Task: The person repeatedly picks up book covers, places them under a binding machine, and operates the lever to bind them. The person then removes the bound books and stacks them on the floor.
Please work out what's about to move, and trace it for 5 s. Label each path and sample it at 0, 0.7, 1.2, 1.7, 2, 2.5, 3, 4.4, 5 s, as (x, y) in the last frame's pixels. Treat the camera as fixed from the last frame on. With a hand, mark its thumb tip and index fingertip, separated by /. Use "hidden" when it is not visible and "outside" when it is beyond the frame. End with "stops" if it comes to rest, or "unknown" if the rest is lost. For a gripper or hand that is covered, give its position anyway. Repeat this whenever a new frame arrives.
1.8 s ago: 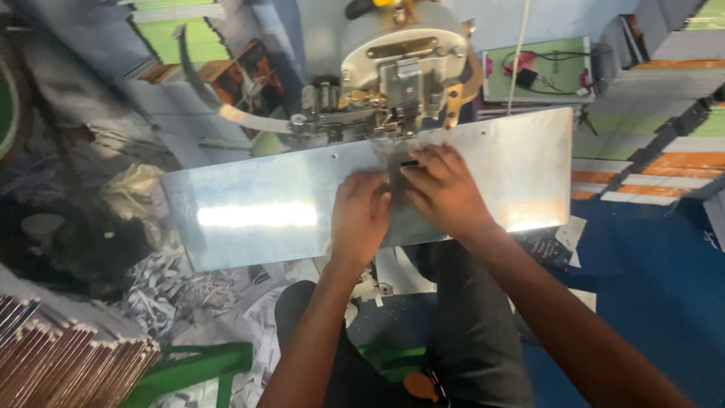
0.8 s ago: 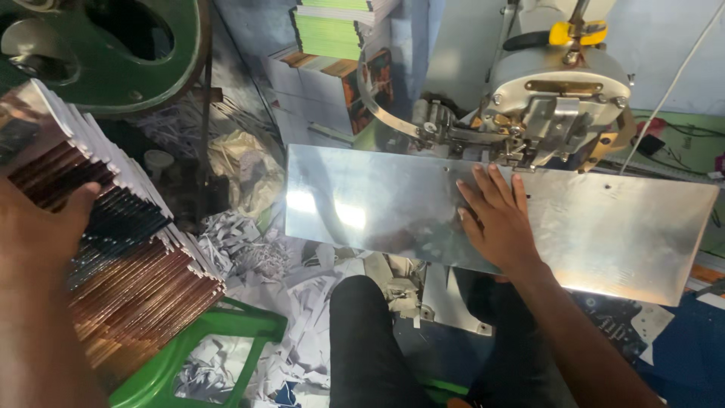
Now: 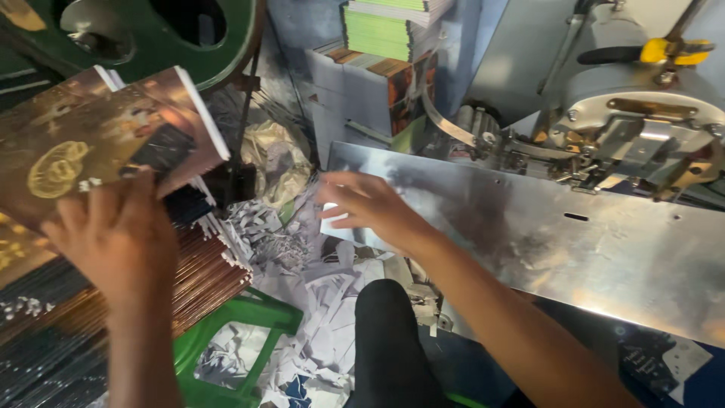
brown and gold notebook: (96, 164) (179, 195) (343, 229) (396, 226) (394, 227) (386, 232) (387, 234) (352, 231) (341, 225)
left hand: (140, 194)/(141, 185) (254, 250)/(225, 220) (330, 200)/(322, 164) (371, 202)/(361, 180) (311, 195)/(306, 187) (318, 242)/(305, 215) (317, 241)/(308, 223) (297, 258)/(294, 236) (269, 225)/(266, 224)
right hand: (336, 190)/(327, 179) (286, 193)/(278, 175) (425, 238)/(413, 217) (473, 245)/(466, 221) (481, 246)/(476, 223) (472, 248)/(465, 228) (471, 249)/(465, 228) (455, 275)/(452, 239) (435, 245)/(438, 199)

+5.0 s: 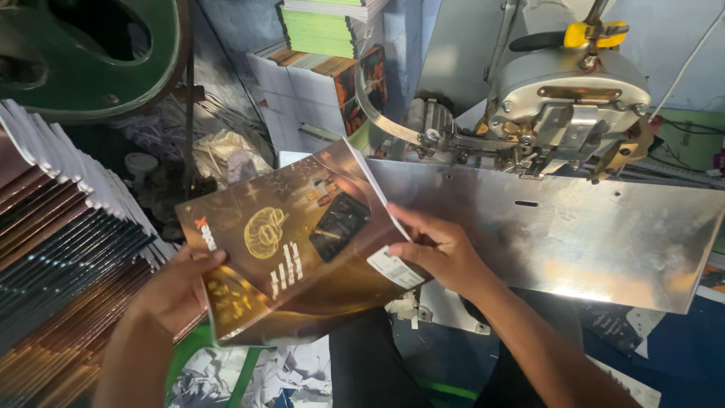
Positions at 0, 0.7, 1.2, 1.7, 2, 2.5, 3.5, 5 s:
brown and gold notebook: (297, 244) (319, 190) (335, 215) (347, 214) (395, 220) (449, 231) (457, 232) (565, 249)
left hand: (219, 252)/(217, 251) (254, 137)/(251, 130) (273, 120)/(272, 126) (280, 171)/(273, 157) (319, 175)/(312, 161) (370, 183)/(364, 167) (380, 187)/(377, 167) (480, 209)/(489, 191)
right hand: (394, 254)/(393, 206) (393, 190)/(391, 188) (404, 181)/(408, 187) (414, 183)/(424, 187) (466, 188)/(478, 195) (528, 203)/(575, 184) (538, 209)/(551, 179) (538, 213)/(557, 179)

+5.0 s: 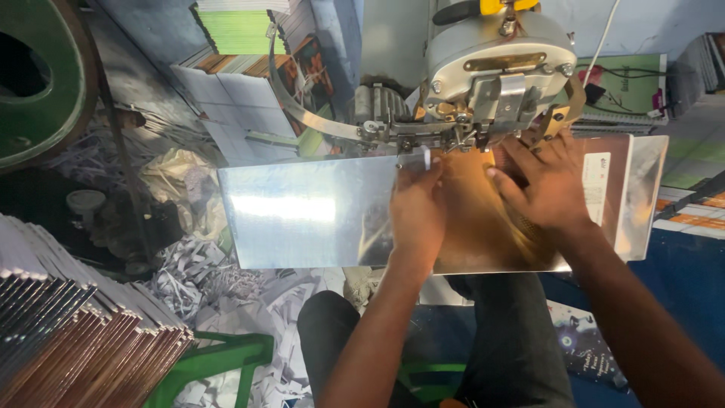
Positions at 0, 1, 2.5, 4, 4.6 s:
brown and gold notebook: (523, 206) (557, 207) outside (591, 323) (591, 323)
left hand: (436, 182)/(442, 162) (456, 187)/(462, 160) (464, 192)/(461, 164) (455, 193)/(461, 177) (218, 228)/(194, 201)
right hand: (493, 176)/(505, 138) (539, 181)/(538, 142) outside (543, 170)/(558, 135) (525, 167)/(544, 135)

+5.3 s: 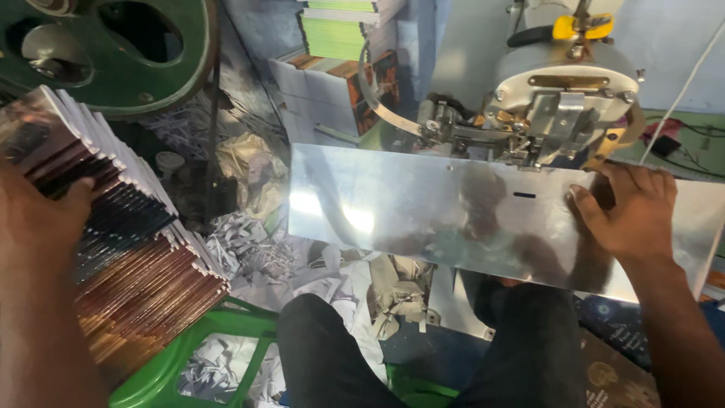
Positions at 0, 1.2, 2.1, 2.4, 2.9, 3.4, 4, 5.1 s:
brown and gold notebook: (23, 130) (55, 211) (275, 198) (315, 191) (330, 188) (318, 192) (267, 194) (304, 179)
left hand: (91, 193)/(19, 165) (154, 228)/(139, 205) (233, 181)/(217, 144) (264, 169)/(257, 131) (261, 183)/(246, 159) (245, 228)/(245, 206) (212, 237)/(207, 213) (221, 143)/(238, 153)
right hand: (579, 194)/(603, 180) (154, 185)/(156, 197) (353, 197)/(344, 176) (386, 196)/(379, 176) (411, 200)/(404, 180) (402, 197)/(393, 178) (384, 206)/(362, 186) (373, 188)/(371, 189)

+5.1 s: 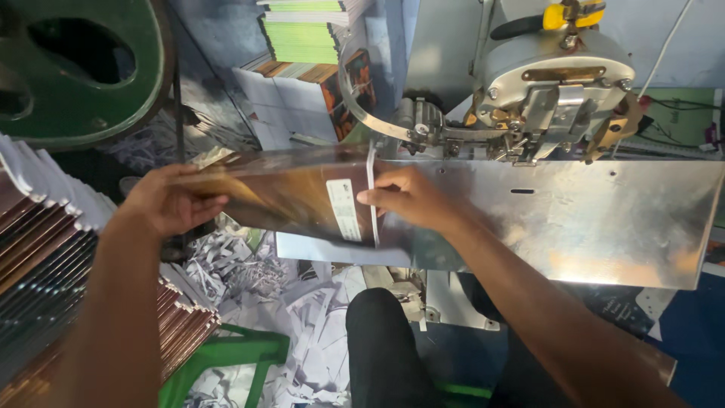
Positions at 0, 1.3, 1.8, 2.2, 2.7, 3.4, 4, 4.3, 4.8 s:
brown and gold notebook: (289, 195) (405, 213) (446, 218) (461, 221) (466, 223) (519, 224) (527, 227) (561, 230) (583, 229)
left hand: (193, 165)/(214, 174) (327, 177)/(318, 182) (368, 178)/(359, 177) (382, 181)/(372, 182) (385, 185)/(377, 177) (444, 201)/(447, 179) (457, 210)/(462, 184) (476, 209)/(485, 182) (489, 221)/(501, 185)
right hand: (364, 198)/(361, 198) (481, 181)/(493, 197) (527, 186)/(560, 178) (541, 201)/(550, 158) (544, 204)/(553, 160) (543, 192)/(564, 154) (555, 196)/(573, 157) (524, 196)/(543, 161) (542, 194)/(565, 156)

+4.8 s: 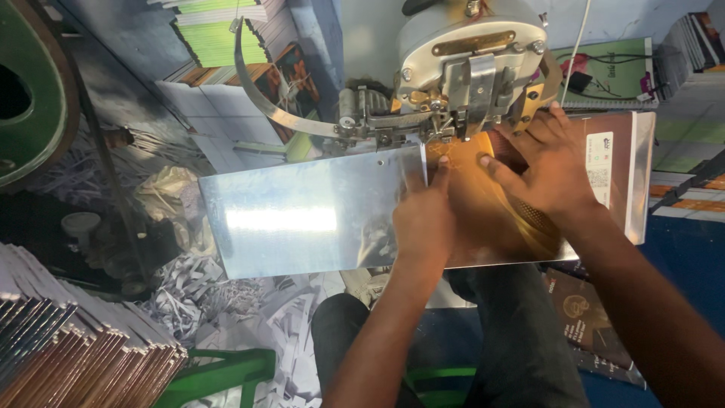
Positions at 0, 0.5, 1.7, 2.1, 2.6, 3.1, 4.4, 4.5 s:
brown and gold notebook: (527, 193) (535, 189) (607, 184) (716, 165) outside (697, 260) (627, 310) (627, 310)
left hand: (439, 199)/(444, 160) (446, 195)/(451, 156) (486, 203)/(480, 168) (533, 208)/(532, 180) (547, 212)/(555, 173) (546, 211)/(550, 174) (514, 214)/(516, 200) (500, 213)/(498, 207)
right hand: (483, 163)/(500, 122) (488, 162)/(507, 124) (617, 160)/(610, 108) outside outside (704, 307)/(687, 284) (604, 175)/(609, 131) (576, 176)/(582, 133)

